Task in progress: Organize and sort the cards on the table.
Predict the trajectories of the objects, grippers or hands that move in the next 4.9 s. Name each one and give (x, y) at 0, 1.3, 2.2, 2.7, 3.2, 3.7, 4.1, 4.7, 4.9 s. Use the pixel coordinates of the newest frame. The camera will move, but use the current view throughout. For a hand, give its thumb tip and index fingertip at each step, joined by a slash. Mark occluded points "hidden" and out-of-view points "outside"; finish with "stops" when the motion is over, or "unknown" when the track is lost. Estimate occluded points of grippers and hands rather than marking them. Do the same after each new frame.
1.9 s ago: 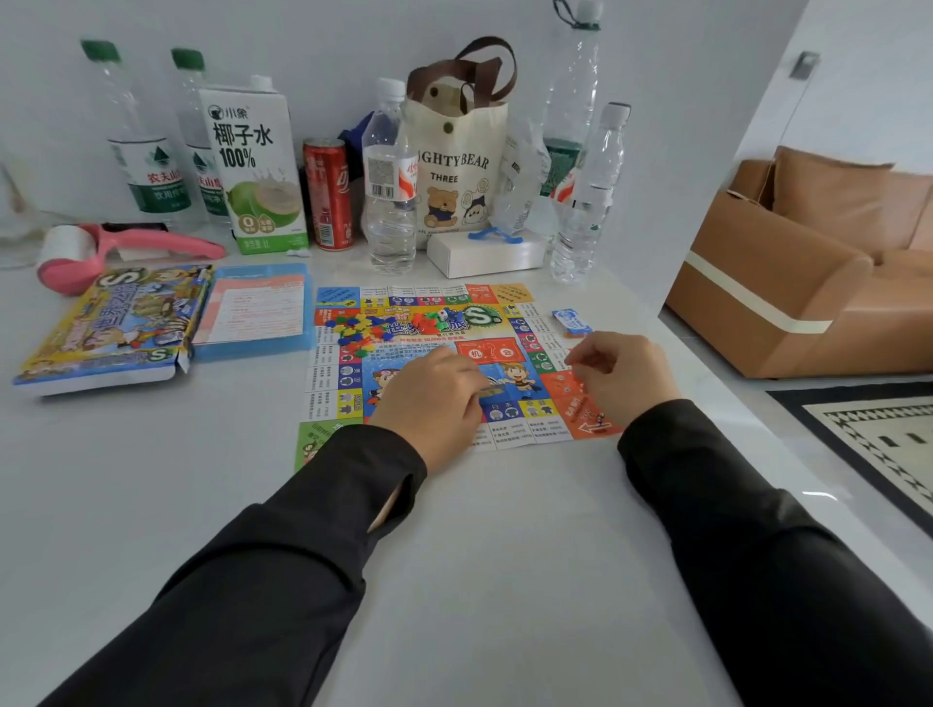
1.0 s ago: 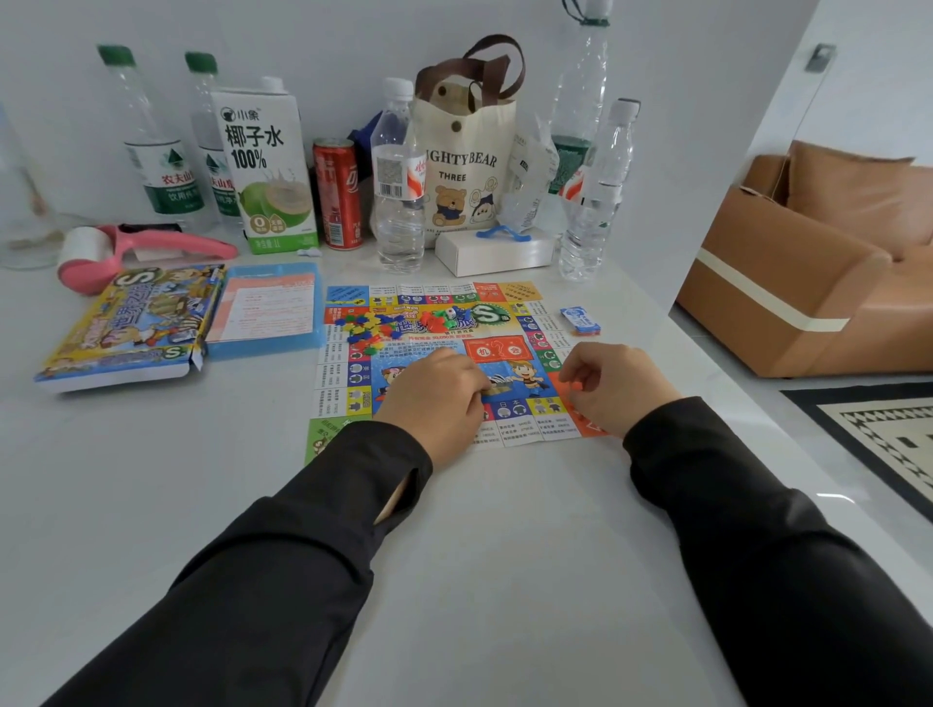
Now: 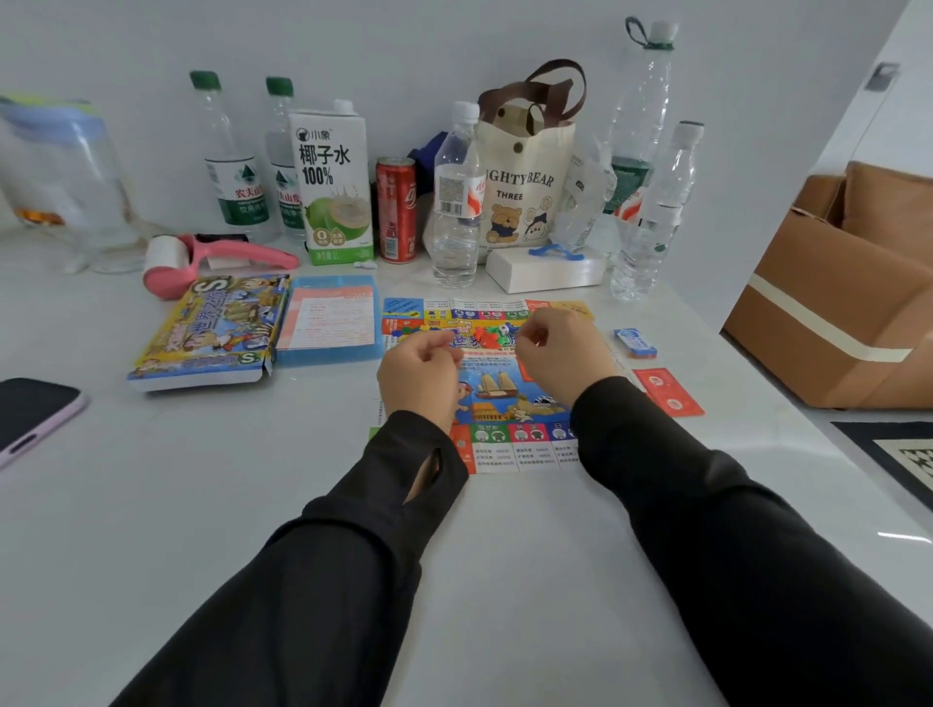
blue game pawn: hidden hidden (562, 399) (568, 390) (611, 381) (660, 411) (654, 426) (653, 439) (653, 439)
red game pawn: (488, 338) (528, 411) stops
green game pawn: (504, 335) (531, 396) (523, 397) stops
left hand: (431, 346)/(452, 332) (468, 353)/(485, 338) (532, 414)/(522, 372) (538, 414)/(518, 380) (565, 428)/(569, 387) (567, 436)/(576, 392) (558, 426)/(572, 390) (516, 395)/(528, 379) (515, 392)/(527, 379)
right hand: (523, 333)/(518, 339) (539, 412)/(515, 383) (567, 408)/(537, 367) (565, 389)/(559, 379) (615, 362)/(606, 361) (667, 383)/(655, 389) (649, 388)/(643, 396) (666, 370)/(655, 381) (654, 394)/(649, 400)

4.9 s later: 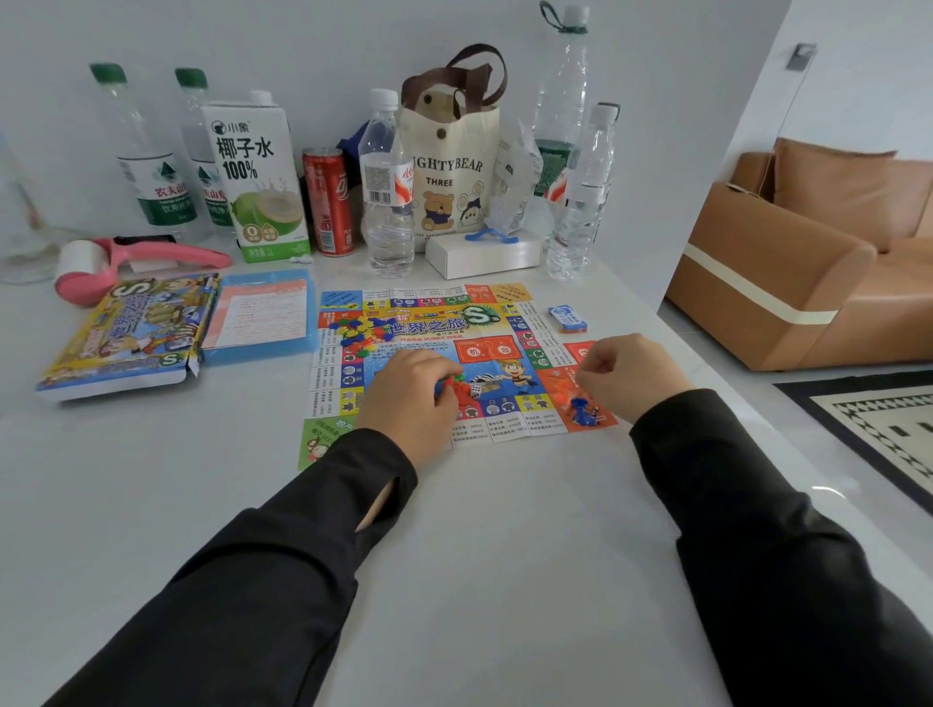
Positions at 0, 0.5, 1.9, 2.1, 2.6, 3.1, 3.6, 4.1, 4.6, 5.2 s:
blue game pawn: (580, 407) (587, 401) (584, 389) stops
red game pawn: (461, 391) (461, 391) (461, 391) (461, 391) (461, 391) (461, 391) (469, 393) (506, 383) (574, 395) (579, 406)
green game pawn: (456, 378) (456, 378) (456, 378) (456, 378) (456, 378) (456, 378) (460, 383) (457, 398) stops
left hand: (446, 373)/(458, 359) (445, 376)/(461, 366) (445, 378)/(462, 370) (445, 377)/(463, 369) (433, 383)/(448, 359) (429, 382)/(452, 366) (454, 379)/(452, 374) (490, 391)/(484, 386) (482, 405)/(494, 401) (472, 389)/(490, 385)
right hand: (578, 365)/(575, 371) (580, 383)/(580, 383) (582, 383)/(579, 377) (581, 385)/(576, 375) (589, 346)/(557, 329) (481, 387)/(466, 379) (475, 381)/(472, 379) (515, 359)/(517, 366) (572, 370)/(571, 374) (569, 380)/(564, 376)

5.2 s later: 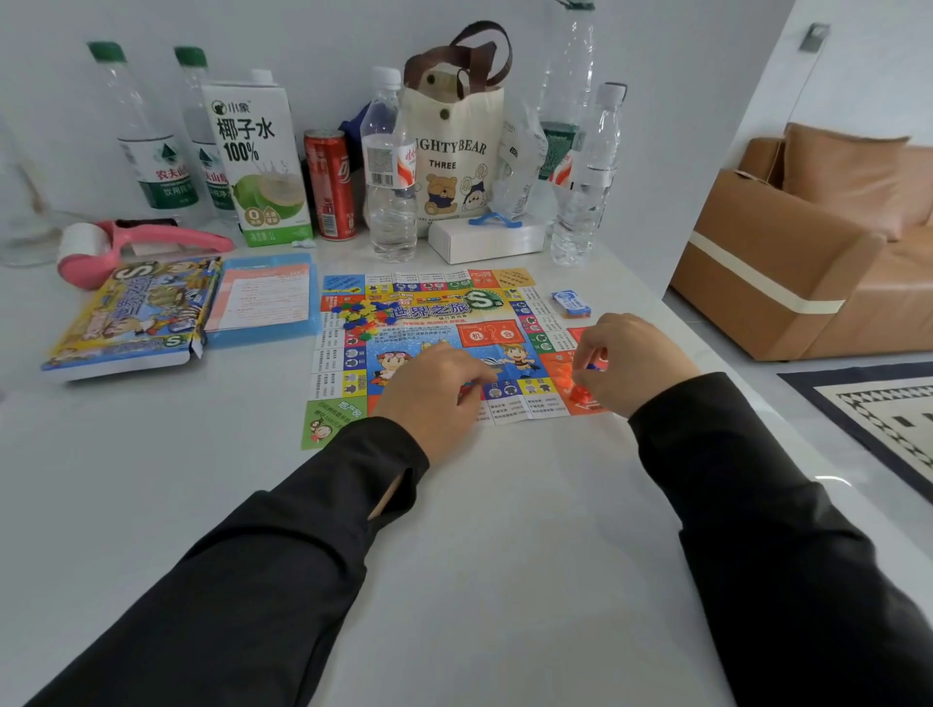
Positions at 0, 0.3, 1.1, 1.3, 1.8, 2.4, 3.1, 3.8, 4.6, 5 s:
green game pawn: (457, 375) (456, 373) (467, 396) (474, 389) (473, 390) (564, 346) (598, 387) stops
left hand: (474, 372)/(493, 368) (450, 369)/(459, 333) (464, 370)/(460, 378) (467, 365)/(464, 373) (472, 372)/(470, 381) (484, 398)/(489, 406) (481, 394)/(488, 407) (478, 391)/(490, 401) stops
right hand: (572, 364)/(567, 360) (575, 337)/(574, 344) (549, 340)/(529, 337) (520, 365)/(504, 357) (486, 387)/(481, 381) (581, 335)/(576, 338) (617, 364)/(609, 365) (605, 351)/(599, 354) (570, 360)/(578, 363) (570, 361)/(579, 366)

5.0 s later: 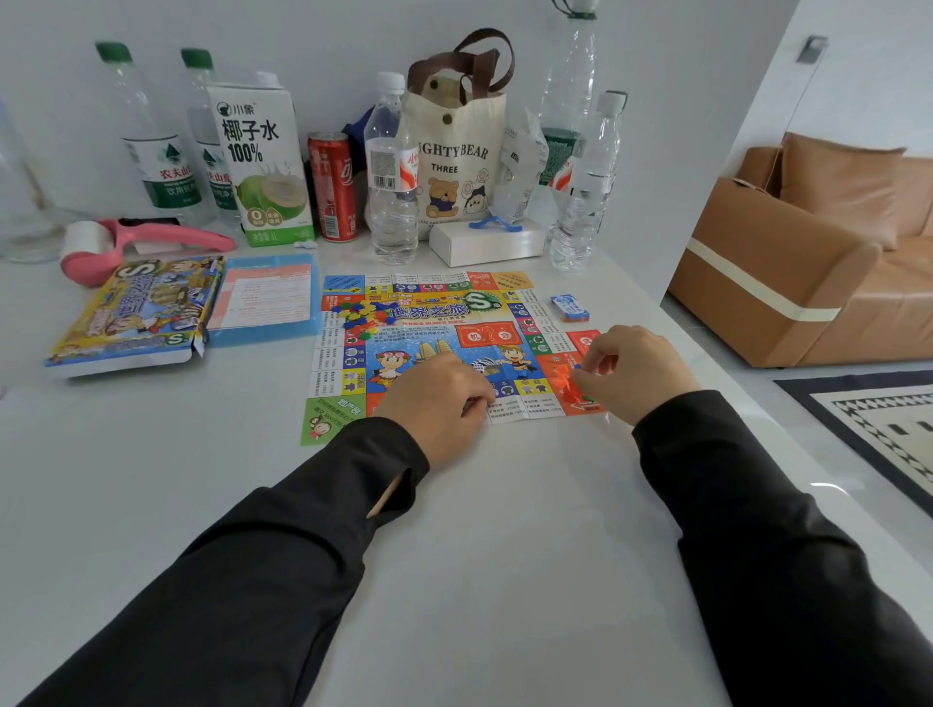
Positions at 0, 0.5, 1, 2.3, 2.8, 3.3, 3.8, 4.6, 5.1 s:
green game pawn: (589, 399) (589, 399) (589, 399) (589, 399) (598, 385) (595, 385) (595, 385) stops
left hand: (478, 391)/(491, 401) (480, 388)/(492, 396) (435, 350)/(447, 358) (466, 378)/(484, 388) (466, 376)/(482, 384) (466, 377)/(484, 385) (467, 377)/(485, 387) (463, 376)/(482, 382) (449, 346)/(459, 317)
right hand: (568, 364)/(577, 369) (574, 346)/(578, 355) (519, 352)/(492, 342) (626, 363)/(623, 362) (597, 389)/(604, 384) (597, 395)/(604, 394) (593, 394)/(602, 391) (613, 341)/(595, 338) (567, 298)/(549, 289)

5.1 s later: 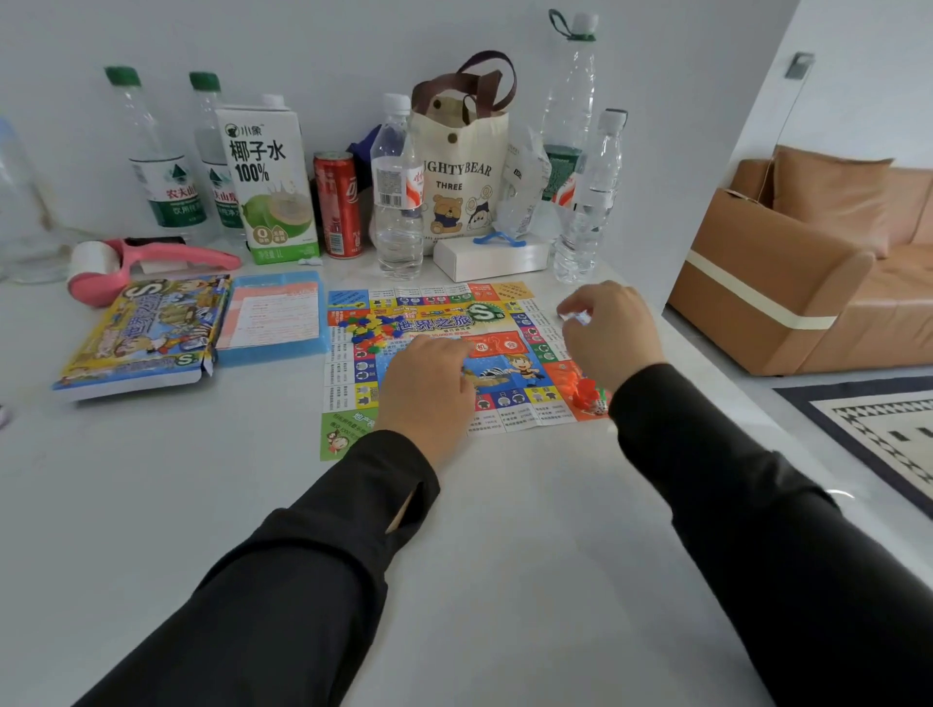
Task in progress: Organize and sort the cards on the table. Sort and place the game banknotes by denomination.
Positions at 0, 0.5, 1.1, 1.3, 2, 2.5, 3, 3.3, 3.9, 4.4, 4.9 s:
stack of small blue game banknotes: (577, 318) (577, 318) (576, 320) (578, 322) (572, 319) (581, 297) (463, 301) (470, 338) (450, 364) (445, 394) (444, 392)
left hand: (460, 363)/(469, 333) (470, 363)/(470, 338) (467, 369)/(473, 344) (469, 367)/(475, 343) (468, 367)/(476, 344) (469, 368)/(478, 352) (423, 350)/(432, 357) (422, 359)/(422, 365) (432, 373)/(428, 378) (434, 388)/(426, 378) (439, 391)/(432, 367)
right hand: (577, 313)/(558, 304) (579, 297)/(574, 292) (566, 318)/(572, 303) (571, 327)/(579, 311) (565, 327)/(581, 315) (569, 307)/(587, 297) (449, 312)/(466, 289) (448, 345)/(461, 330) (436, 359)/(433, 352) (458, 366)/(440, 342) (463, 385)/(444, 358)

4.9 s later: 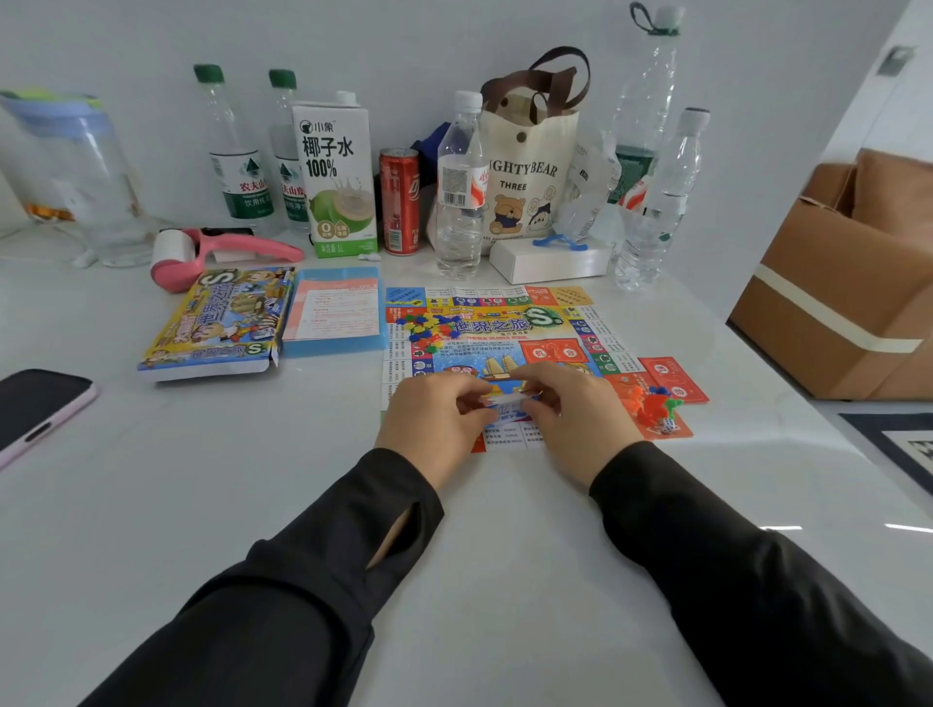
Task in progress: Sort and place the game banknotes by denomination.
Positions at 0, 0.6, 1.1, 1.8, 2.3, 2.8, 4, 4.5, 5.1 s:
stack of small blue game banknotes: (504, 399) (502, 396) (501, 403) (522, 388) (505, 390) (518, 418) (502, 389) (520, 400) (521, 404)
left hand: (500, 398)/(491, 372) (500, 396)/(493, 372) (499, 394)/(497, 371) (507, 380)/(511, 352) (500, 380)/(506, 379) (517, 400)/(511, 402) (505, 358)/(517, 369) (522, 374)/(522, 372) (532, 378)/(530, 382)
right hand: (524, 393)/(505, 364) (531, 394)/(516, 354) (528, 387)/(515, 349) (531, 401)/(534, 390) (537, 387)/(542, 389) (533, 396)/(529, 395) (501, 390)/(511, 402) (523, 399)/(523, 404) (527, 402)/(530, 416)

